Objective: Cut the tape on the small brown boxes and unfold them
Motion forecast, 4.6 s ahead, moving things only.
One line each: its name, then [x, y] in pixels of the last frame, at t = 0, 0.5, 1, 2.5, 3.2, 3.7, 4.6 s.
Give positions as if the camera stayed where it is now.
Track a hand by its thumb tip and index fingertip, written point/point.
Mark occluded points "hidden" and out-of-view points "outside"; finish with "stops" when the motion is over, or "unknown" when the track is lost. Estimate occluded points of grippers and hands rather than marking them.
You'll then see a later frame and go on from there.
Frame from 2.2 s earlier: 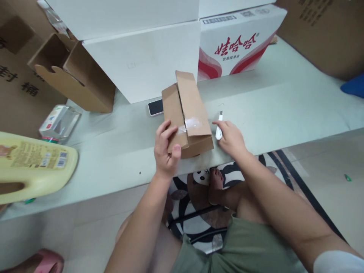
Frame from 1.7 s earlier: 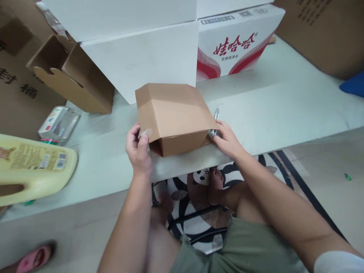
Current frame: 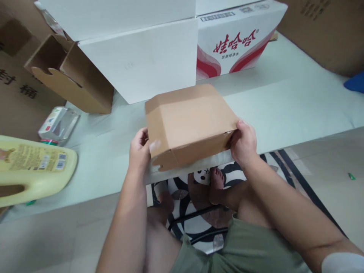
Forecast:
small brown cardboard box: [191, 126] [176, 140] [159, 134] hidden hidden hidden hidden
small brown cardboard box: [74, 77] [74, 77] [74, 77] [74, 77] [74, 77] [81, 85] [190, 145]
left hand: [154, 137]/[152, 135] [141, 136]/[138, 139] [83, 136]/[118, 131] [120, 131]/[134, 134] [83, 148]/[88, 152] [85, 145]/[92, 149] [118, 140]/[128, 143]
right hand: [238, 118]/[230, 128] [234, 116]/[229, 131] [212, 127]/[217, 135] [250, 126]/[252, 118] [193, 109]/[191, 100] [70, 92]/[59, 75] [221, 147]/[217, 142]

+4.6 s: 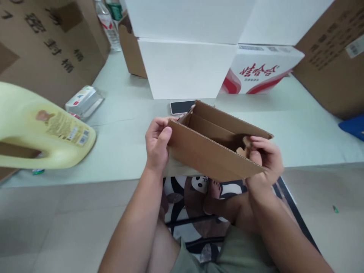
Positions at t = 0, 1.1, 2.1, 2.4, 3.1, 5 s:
small brown cardboard box: [216, 144] [214, 145] [210, 118] [211, 119] [219, 127] [219, 124]
white utility knife: [231, 138] [231, 138] hidden hidden hidden [254, 169]
left hand: [170, 124]/[170, 129] [190, 130]/[185, 118] [169, 123]/[174, 126] [184, 126]/[185, 138] [199, 141]/[194, 138] [222, 150]/[223, 137]
right hand: [250, 149]/[247, 144] [247, 154]/[259, 134] [233, 158]/[223, 136] [234, 156]/[234, 133] [237, 156]/[234, 142] [266, 187]/[254, 188]

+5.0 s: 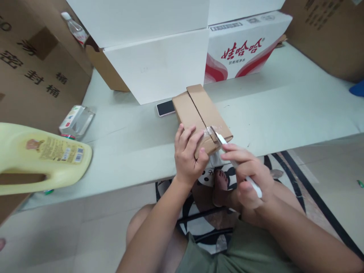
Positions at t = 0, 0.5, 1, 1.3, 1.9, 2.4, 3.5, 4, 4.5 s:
small brown cardboard box: [201, 120] [202, 120] [201, 120] [194, 118] [178, 119] [189, 121] [171, 138] [180, 129] outside
white utility knife: [236, 163] [228, 168] [235, 147] [238, 137] [239, 140] stops
left hand: [202, 148]/[204, 133] [203, 148]/[204, 133] [199, 147]/[202, 131] [183, 144]/[188, 130] [148, 137]/[145, 131] [166, 136]/[155, 133] [134, 135]/[138, 138] [110, 132]/[137, 131] [132, 135]/[145, 134]
right hand: [241, 184]/[236, 183] [221, 180]/[222, 189] unknown

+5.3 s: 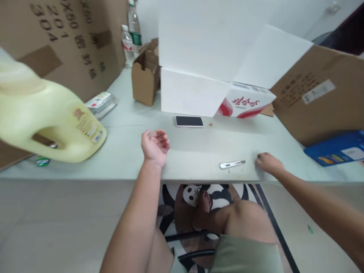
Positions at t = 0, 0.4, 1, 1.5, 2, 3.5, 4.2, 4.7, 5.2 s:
small brown cardboard box: [146, 74] [146, 74] [144, 90] [206, 159] [214, 155] [202, 138] [224, 139] stops
white utility knife: [232, 164] [232, 164] [232, 164] [232, 164] [232, 164] [232, 164] [232, 164] [236, 166] [246, 151]
left hand: [150, 130]/[161, 133] [137, 123]/[144, 134] [118, 125]/[125, 135] [177, 138]/[179, 130] [198, 141]/[195, 135] [190, 136]/[189, 139] [221, 161]/[228, 151] [219, 162]/[225, 153] [220, 163]/[227, 154]
right hand: [257, 157]/[255, 155] [179, 114]/[177, 109] [155, 100]/[153, 98] [238, 161]/[233, 159] [243, 165]/[244, 149] [231, 160]/[221, 148] [234, 161]/[231, 149] [233, 165]/[232, 162] [251, 162]/[252, 154]

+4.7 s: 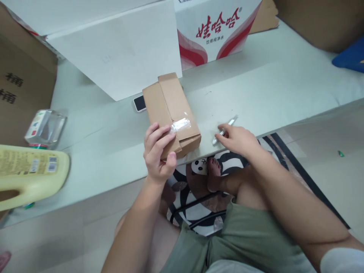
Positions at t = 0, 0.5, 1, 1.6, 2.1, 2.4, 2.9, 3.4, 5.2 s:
small brown cardboard box: [171, 116] [171, 116] [172, 115] [171, 114] [171, 115] [160, 110] [148, 108] [164, 118] [154, 139]
white utility knife: [225, 130] [218, 115] [215, 141] [217, 143] [226, 147] [222, 121] [212, 121] [207, 118] [207, 118]
left hand: [173, 152]/[177, 136] [176, 151]/[181, 137] [180, 149]/[184, 135] [180, 150]/[183, 135] [186, 153]/[180, 132] [168, 145]/[153, 123] [117, 137]/[100, 128] [133, 138]/[133, 135] [104, 139]/[118, 137]
right hand: [216, 134]/[217, 129] [218, 134]/[220, 120] [217, 168]/[210, 141] [217, 150]/[206, 140] [233, 155]/[220, 148] [230, 148]/[220, 129] [204, 133]/[209, 119] [200, 143]/[189, 123] [206, 122]/[210, 123]

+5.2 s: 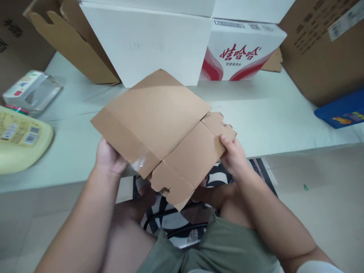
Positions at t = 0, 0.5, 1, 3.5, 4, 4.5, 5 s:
small brown cardboard box: [164, 136] [181, 133] [350, 100] hidden hidden hidden hidden
left hand: [111, 123]/[125, 125] [110, 117]/[131, 118] [121, 120]/[139, 124] [126, 153]/[147, 163] [140, 157]/[156, 166] [125, 140]/[130, 149] [133, 134]/[129, 144]
right hand: [219, 133]/[218, 135] [232, 142]/[229, 146] [347, 126]/[360, 137] unknown

